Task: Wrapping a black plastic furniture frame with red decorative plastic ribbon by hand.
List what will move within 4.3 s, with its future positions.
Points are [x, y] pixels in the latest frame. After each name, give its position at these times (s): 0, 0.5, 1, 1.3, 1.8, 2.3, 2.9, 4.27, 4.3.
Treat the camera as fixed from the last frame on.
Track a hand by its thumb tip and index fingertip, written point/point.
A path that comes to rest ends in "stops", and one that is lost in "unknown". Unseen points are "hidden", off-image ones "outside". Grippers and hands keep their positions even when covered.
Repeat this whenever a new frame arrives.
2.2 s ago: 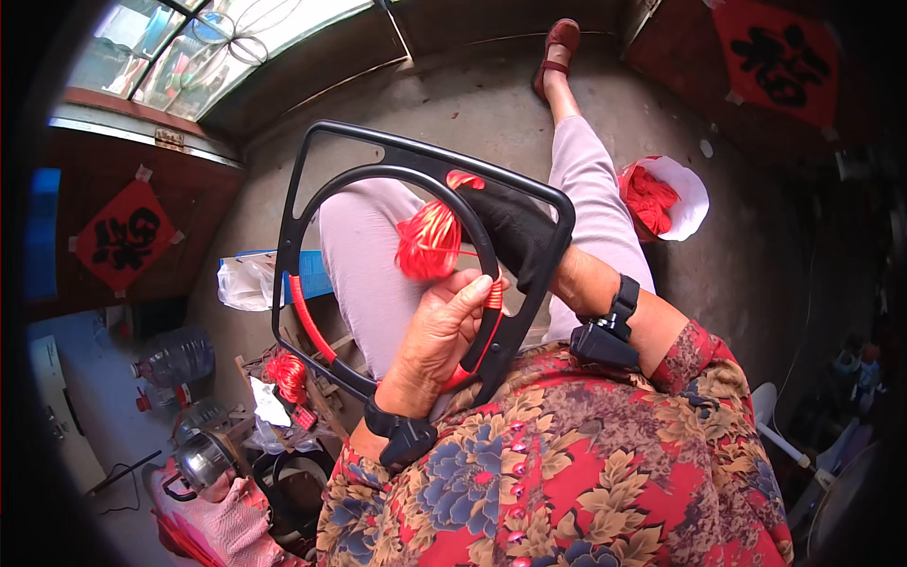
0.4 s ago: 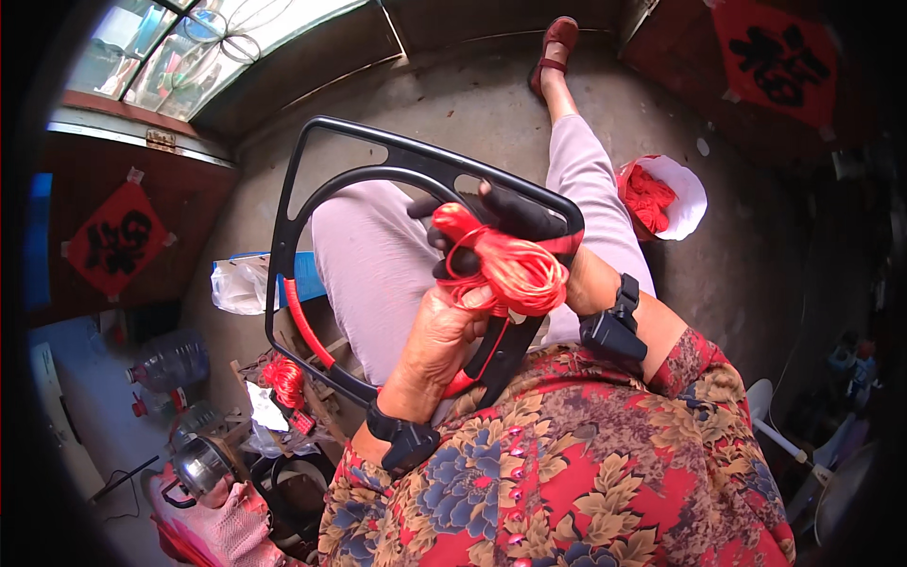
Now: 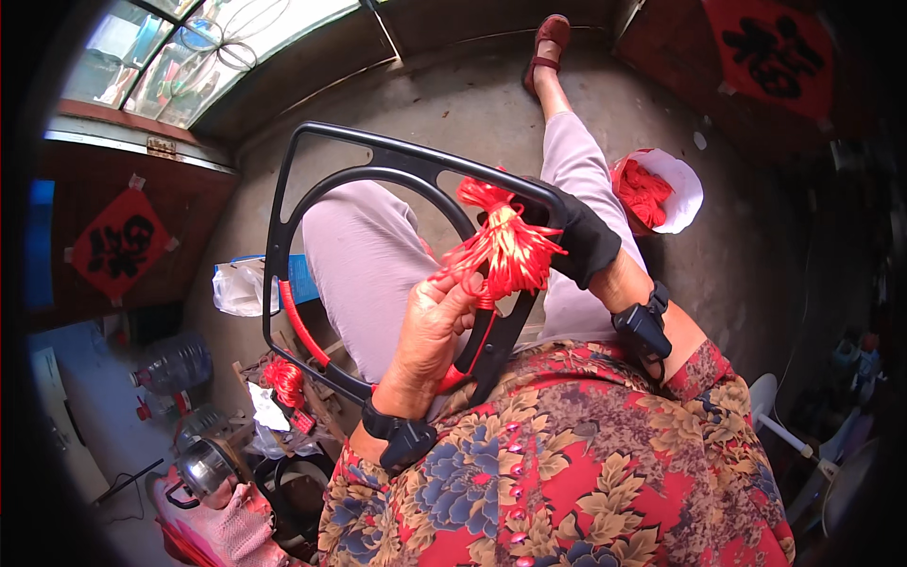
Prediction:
red plastic ribbon bundle: [503, 238] [594, 247] [654, 204] [590, 193] [469, 269] [602, 213] [719, 205] [658, 216] [672, 220]
left hand: [475, 274]/[484, 280] [463, 281]/[472, 278] [463, 273]/[468, 274] [472, 279]/[481, 272] [483, 286]/[489, 276] [467, 280]/[481, 280] [459, 274]/[468, 267] [442, 270]/[463, 275] [443, 269]/[463, 275]
right hand: [529, 220]/[501, 194] [596, 234]/[568, 226] [681, 208]/[661, 201] [583, 176]/[592, 168] [473, 209]/[421, 212] [618, 190]/[592, 188] [681, 194]/[663, 188] [670, 205]/[645, 195] [679, 207]/[655, 197]

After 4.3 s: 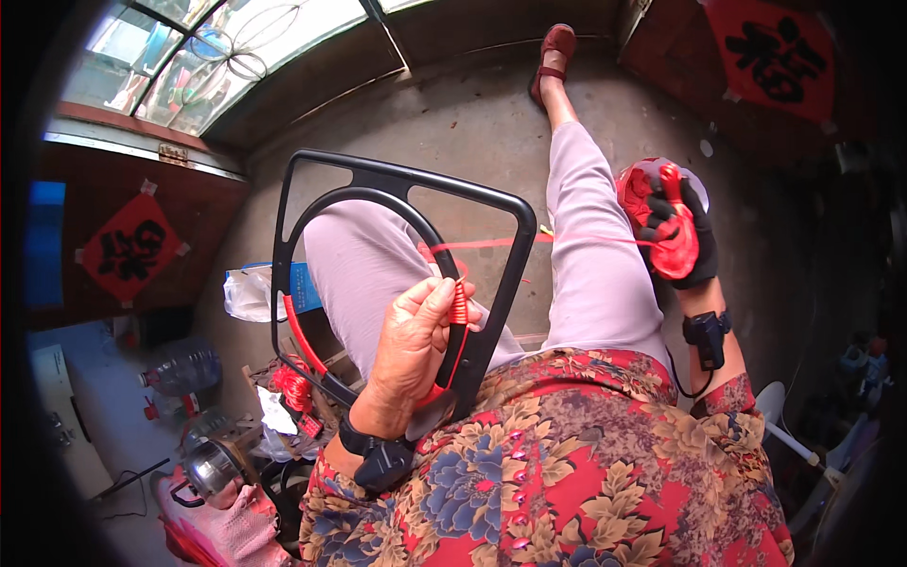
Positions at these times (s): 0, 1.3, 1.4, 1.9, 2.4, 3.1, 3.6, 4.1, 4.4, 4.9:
black plastic furniture frame: [388, 281] [398, 273] [399, 272] [396, 277] [403, 269] [395, 276] stops
red plastic ribbon bundle: [673, 230] [502, 253] [510, 248] [678, 249] [426, 261] [577, 230] [593, 222] [473, 283] [508, 261] [632, 245]
left hand: [446, 281]/[466, 286] [473, 282]/[486, 288] [469, 282]/[486, 287] [456, 275]/[468, 278] [474, 286]/[490, 287] [464, 279]/[478, 283] [458, 275]/[467, 270] [472, 290]/[481, 271] [467, 276]/[480, 270] [459, 271]/[476, 269]
right hand: [680, 217]/[656, 208] [496, 242]/[465, 227] [518, 246]/[494, 227] [680, 237]/[669, 216] [467, 247]/[445, 216] [594, 192]/[569, 198] [598, 195]/[592, 192] [463, 235]/[430, 230] [495, 229]/[466, 225] [650, 207]/[624, 215]

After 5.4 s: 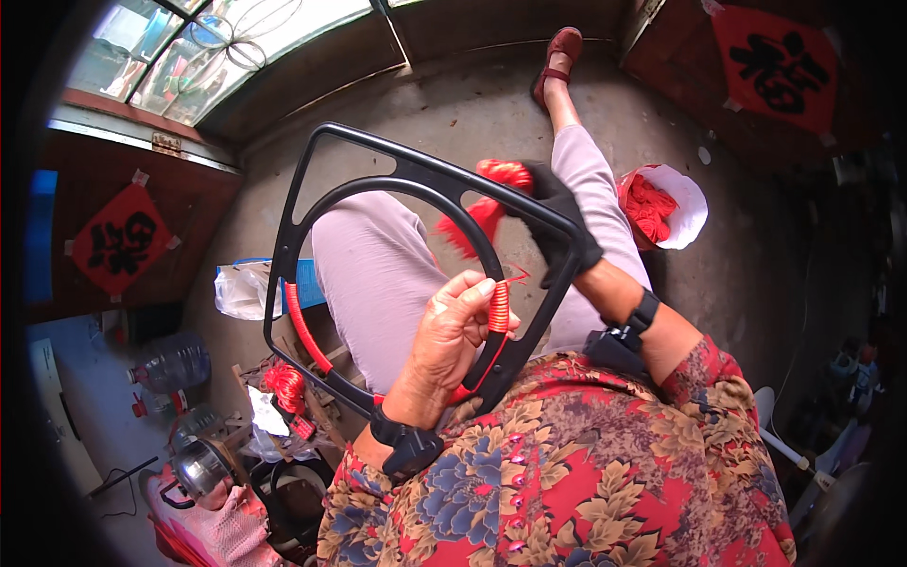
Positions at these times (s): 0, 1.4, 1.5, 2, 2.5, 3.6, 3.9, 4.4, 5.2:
black plastic furniture frame: [407, 269] [403, 274] [406, 270] [403, 273] [396, 283] [405, 290] [419, 285] [398, 299] [391, 296]
red plastic ribbon bundle: [479, 208] [644, 230] [651, 225] [565, 314] [535, 304] [549, 214] [503, 302] [533, 280] [651, 259]
left hand: [478, 285]/[483, 282] [479, 280]/[486, 278] [488, 283]/[494, 282] [486, 275]/[499, 281] [494, 282]/[498, 293] [493, 313]/[506, 318] [512, 316]/[526, 307] [496, 313]/[515, 316] [467, 298]/[473, 297]
right hand: [505, 209]/[501, 185] [678, 201]/[656, 198] [685, 199]/[665, 195] [554, 320]/[544, 268] [527, 326]/[513, 287] [542, 211]/[543, 192] [505, 268]/[466, 250] [529, 277]/[501, 248] [662, 228]/[649, 219]

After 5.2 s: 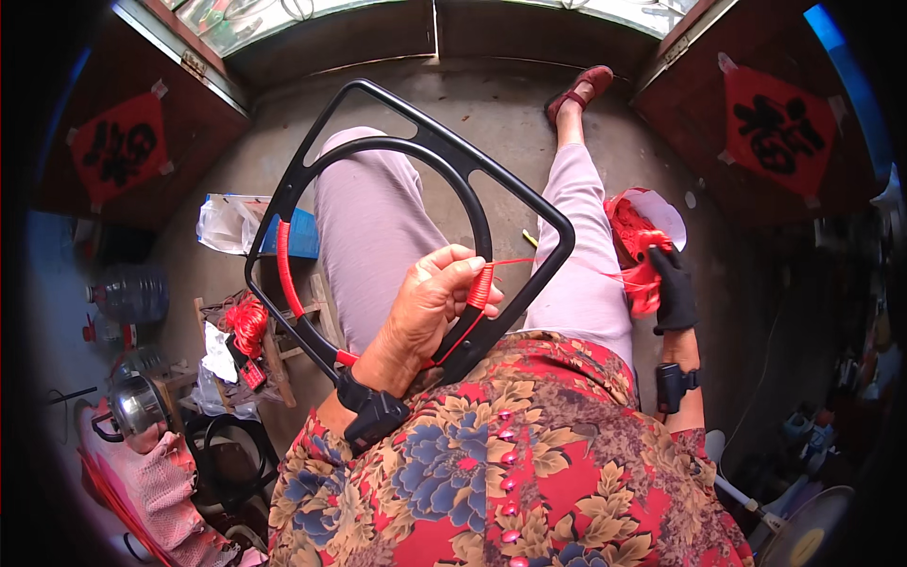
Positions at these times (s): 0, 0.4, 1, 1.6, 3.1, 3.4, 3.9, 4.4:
black plastic furniture frame: [398, 241] [423, 236] [409, 239] stops
red plastic ribbon bundle: [645, 275] [464, 237] [516, 266] [659, 272] [623, 261] [647, 272] [456, 251] [512, 263]
left hand: [475, 260]/[480, 261] [500, 276]/[515, 285] [489, 270]/[500, 272] [480, 259]/[493, 259] [485, 266]/[492, 274] [483, 260]/[489, 264] [488, 282]/[497, 279] [481, 271]/[489, 267]
right hand: [661, 246]/[649, 238] [534, 220]/[512, 198] [531, 256]/[510, 228] [685, 249]/[670, 240] [645, 235]/[624, 232] [665, 239]/[647, 238] [542, 246]/[485, 200] [524, 245]/[502, 219]

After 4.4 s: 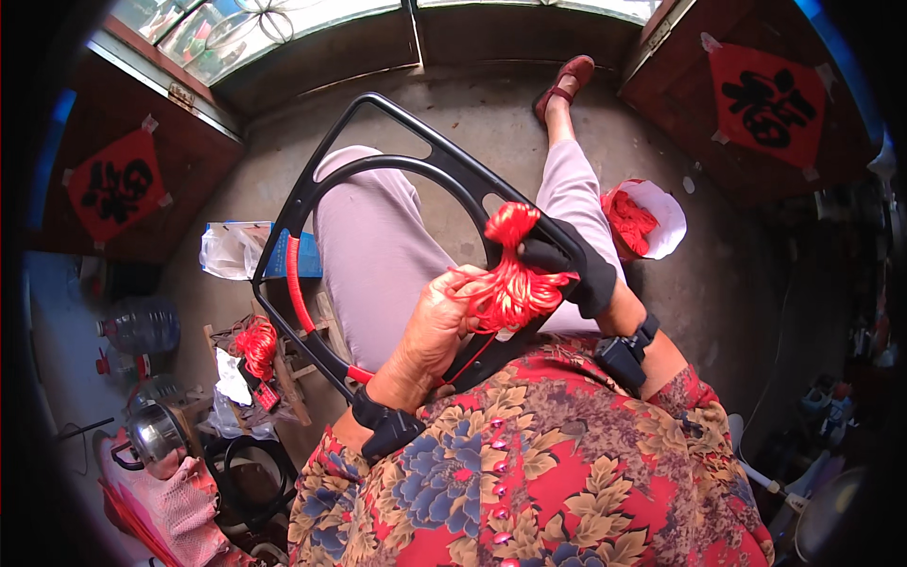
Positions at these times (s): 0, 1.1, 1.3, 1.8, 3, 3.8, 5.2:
red plastic ribbon bundle: [513, 272] [473, 280] [519, 277] [622, 259] [510, 271] [633, 276] [521, 272]
left hand: [483, 283]/[491, 278] [487, 282]/[500, 281] [484, 280]/[498, 278] [478, 270]/[489, 280] [477, 274]/[490, 273] [470, 270]/[488, 277] [502, 298]/[511, 305]
right hand: [522, 254]/[499, 229] [519, 227]/[480, 214] [509, 242]/[466, 231] [639, 225]/[614, 224] [505, 244]/[470, 221] [649, 248]/[624, 246] [524, 252]/[489, 226]

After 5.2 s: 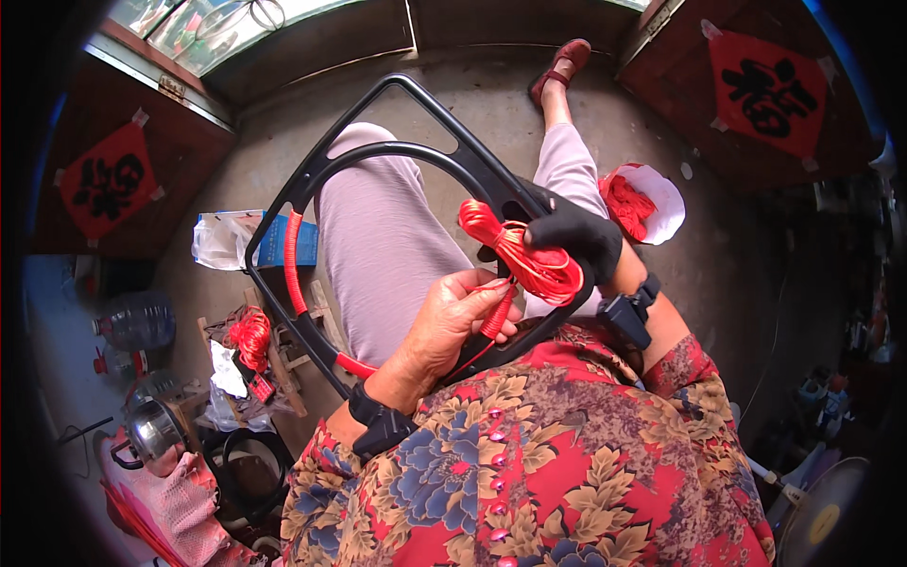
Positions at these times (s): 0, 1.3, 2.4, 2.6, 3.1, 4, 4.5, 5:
red plastic ribbon bundle: [522, 255] [602, 260] [538, 249] [513, 257] [612, 276] [443, 224] [521, 247] [654, 269]
left hand: [502, 282]/[511, 289] [482, 270]/[489, 275] [503, 283]/[514, 285] [494, 272]/[504, 279] [484, 260]/[493, 264] [504, 275]/[515, 281] [491, 273]/[499, 286] [485, 268]/[492, 275]
right hand: [525, 234]/[488, 208] [606, 225]/[587, 220] [534, 225]/[470, 199] [533, 258]/[505, 232] [614, 253]/[603, 247] [520, 191]/[504, 177] [521, 251]/[491, 227] [666, 251]/[651, 244]

